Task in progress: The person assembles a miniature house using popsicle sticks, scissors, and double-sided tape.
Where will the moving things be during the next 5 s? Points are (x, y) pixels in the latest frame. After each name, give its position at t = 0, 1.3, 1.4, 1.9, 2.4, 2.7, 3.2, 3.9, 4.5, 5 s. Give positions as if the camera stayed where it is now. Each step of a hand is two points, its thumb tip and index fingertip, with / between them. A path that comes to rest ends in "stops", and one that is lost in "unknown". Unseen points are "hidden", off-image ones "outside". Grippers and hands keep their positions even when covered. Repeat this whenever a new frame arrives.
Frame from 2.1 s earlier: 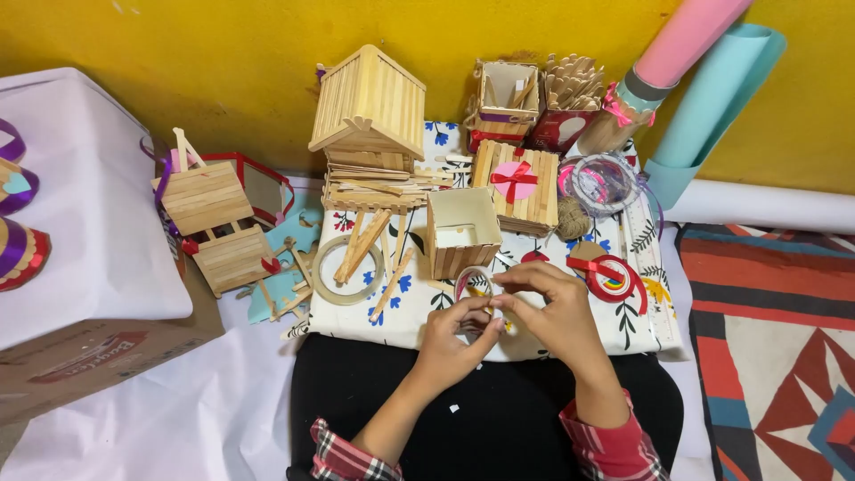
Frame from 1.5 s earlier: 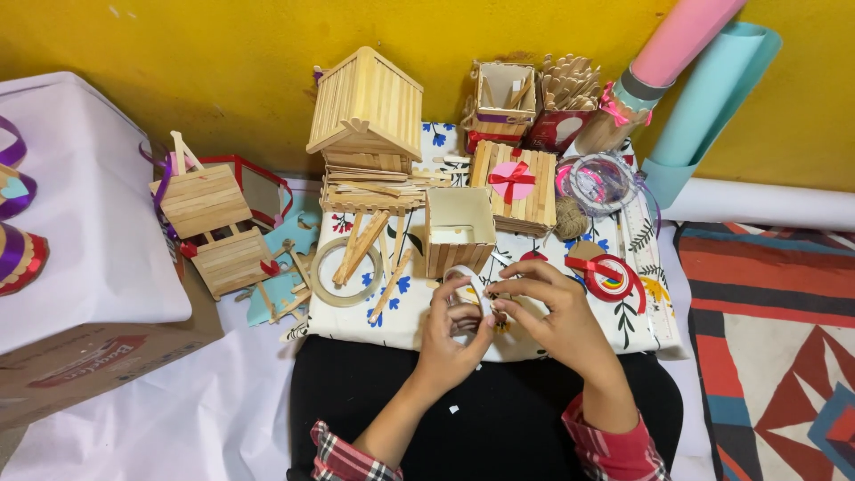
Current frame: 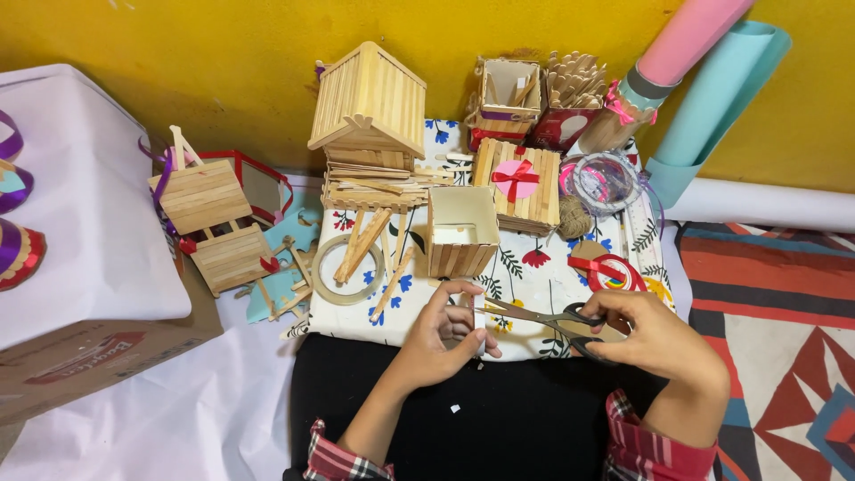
white double-sided tape roll: (476, 325) (495, 345) (494, 346) (489, 349) (512, 339) (509, 328) (550, 288) stops
scissors: (554, 321) (541, 283) (505, 267) stops
single popsicle stick: (445, 288) (445, 288) (445, 288) (445, 288) (445, 288) (445, 288) (466, 294) (493, 301) (483, 292) (481, 291)
left hand: (483, 336)/(479, 289) (489, 345)/(490, 300) (490, 345)/(491, 302) (494, 341)/(498, 301) (504, 336)/(509, 284) (480, 315)/(487, 271) (496, 320)/(493, 306) (473, 296)/(493, 293) (471, 295)/(478, 292) (472, 294)/(479, 291)
right hand: (592, 350)/(588, 327) (561, 304)/(561, 293) (534, 297)/(534, 286) (505, 305)/(505, 303) (521, 292)/(519, 291) (532, 306)/(532, 269) (548, 273)/(561, 235) (517, 296)/(513, 253) (496, 295)/(493, 293) (491, 293)/(489, 291)

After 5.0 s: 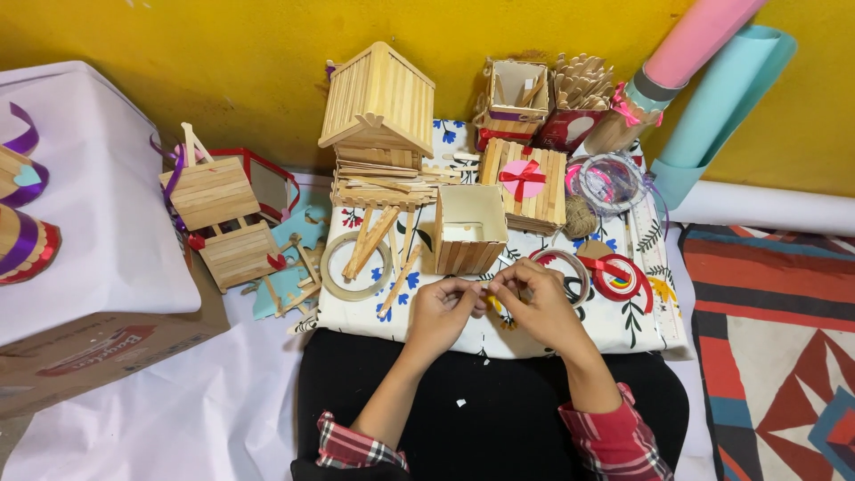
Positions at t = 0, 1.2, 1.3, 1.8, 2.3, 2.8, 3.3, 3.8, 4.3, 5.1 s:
single popsicle stick: (485, 286) (483, 286) (483, 286) (490, 287) (492, 276) (481, 272) (446, 280) stops
left hand: (475, 290)/(483, 287) (479, 290)/(483, 287) (478, 290)/(483, 288) (476, 288)/(474, 287) (448, 269)/(460, 278) (425, 266)/(463, 277) (482, 290)/(483, 287) (473, 280)/(476, 300) stops
right hand: (494, 290)/(492, 288) (488, 290)/(494, 289) (484, 290)/(494, 291) (505, 292)/(503, 283) (537, 280)/(535, 279) (523, 267)/(518, 278) (487, 292)/(481, 296) (494, 291)/(485, 299) (489, 290)/(483, 294) (494, 288)/(487, 289)

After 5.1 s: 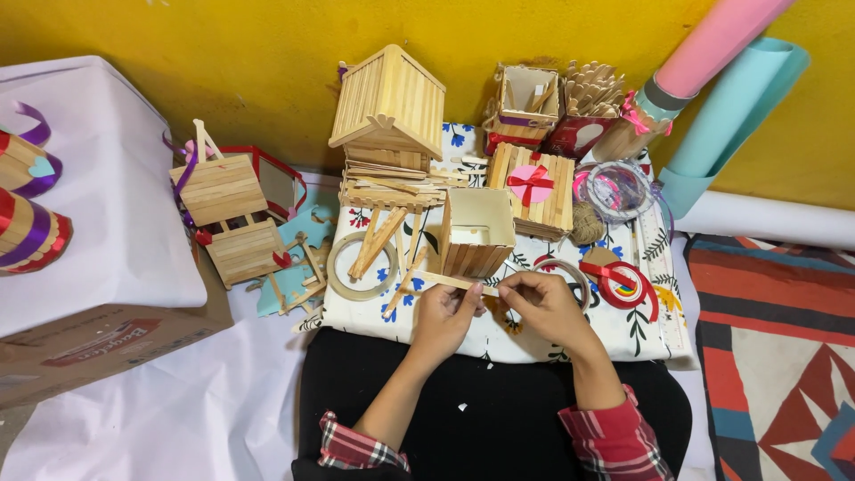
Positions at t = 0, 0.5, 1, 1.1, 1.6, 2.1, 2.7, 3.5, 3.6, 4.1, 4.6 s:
right hand: (500, 294)/(493, 295) (499, 292)/(492, 291) (500, 296)/(496, 291) (501, 294)/(496, 290) (499, 295)/(496, 288) (499, 297)/(497, 289) (498, 297)/(497, 285) (499, 298)/(493, 285) (503, 298)/(494, 277) (492, 294)/(492, 292) (503, 287)/(495, 292)

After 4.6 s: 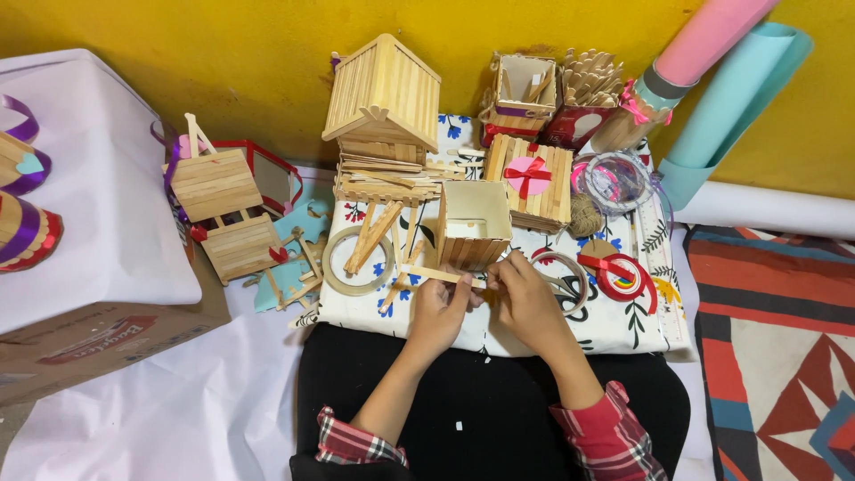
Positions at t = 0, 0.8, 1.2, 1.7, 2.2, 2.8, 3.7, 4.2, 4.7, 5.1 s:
single popsicle stick: (444, 275) (445, 275) (461, 296) (466, 307) (477, 312) (468, 333) stops
left hand: (467, 275)/(471, 291) (465, 275)/(474, 288) (475, 303)/(469, 327) (479, 320)/(460, 336) (484, 332)/(460, 343) (488, 311)/(475, 327) (489, 311)/(473, 332) (492, 310)/(478, 330) (488, 307)/(473, 327) (485, 305)/(474, 324)
right hand: (500, 279)/(492, 284) (503, 285)/(499, 293) (544, 273)/(551, 270) (497, 281)/(498, 261) (496, 278)/(486, 275) (494, 297)/(491, 285) (500, 307)/(491, 293) stops

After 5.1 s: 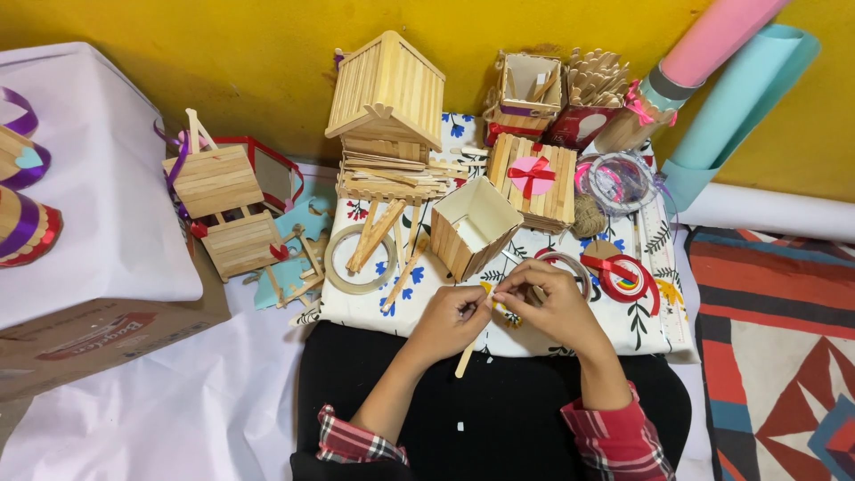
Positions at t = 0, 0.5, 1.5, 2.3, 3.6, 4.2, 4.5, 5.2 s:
single popsicle stick: (473, 338) (488, 311) (491, 307) (490, 306) (498, 293) (501, 318) (505, 313) (523, 301)
left hand: (488, 305)/(477, 324) (495, 304)/(499, 312) (492, 305)/(490, 316) (491, 305)/(489, 314) (487, 294)/(488, 306) (490, 294)/(487, 290) (491, 295)/(489, 289) (470, 279)/(427, 229)
right hand: (501, 301)/(499, 293) (509, 301)/(505, 292) (504, 304)/(498, 294) (505, 301)/(497, 290) (514, 281)/(518, 280) (518, 288)/(508, 290) (500, 309)/(501, 305) (519, 304)/(513, 298)

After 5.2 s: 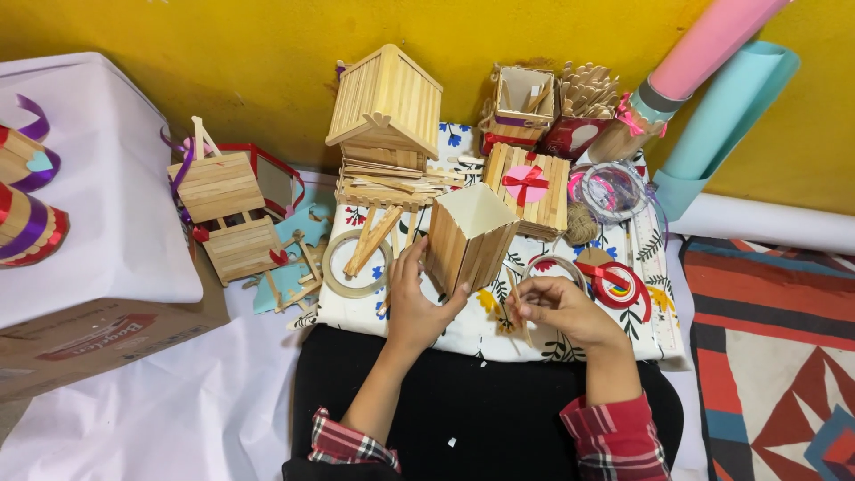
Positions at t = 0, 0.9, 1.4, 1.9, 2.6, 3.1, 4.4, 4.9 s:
single popsicle stick: (518, 307) hidden hidden (537, 272) (531, 269) (527, 270) (515, 270) (522, 262)
open box clad in popsicle sticks: (470, 240) (488, 258) (487, 268) (482, 277) (480, 266) (472, 256) (466, 233) (465, 223)
left hand: (466, 285)/(425, 237) (486, 315)/(458, 251) (485, 330)/(460, 261) (480, 327)/(463, 290) (486, 331)/(458, 268) (474, 305)/(436, 246) (457, 275)/(434, 273) (416, 252)/(412, 250)
right hand: (515, 310)/(509, 304) (499, 308)/(516, 242) (497, 325)/(502, 262) (507, 326)/(515, 256) (501, 320)/(506, 252) (488, 309)/(508, 236) (497, 283)/(492, 258) (505, 278)/(503, 250)

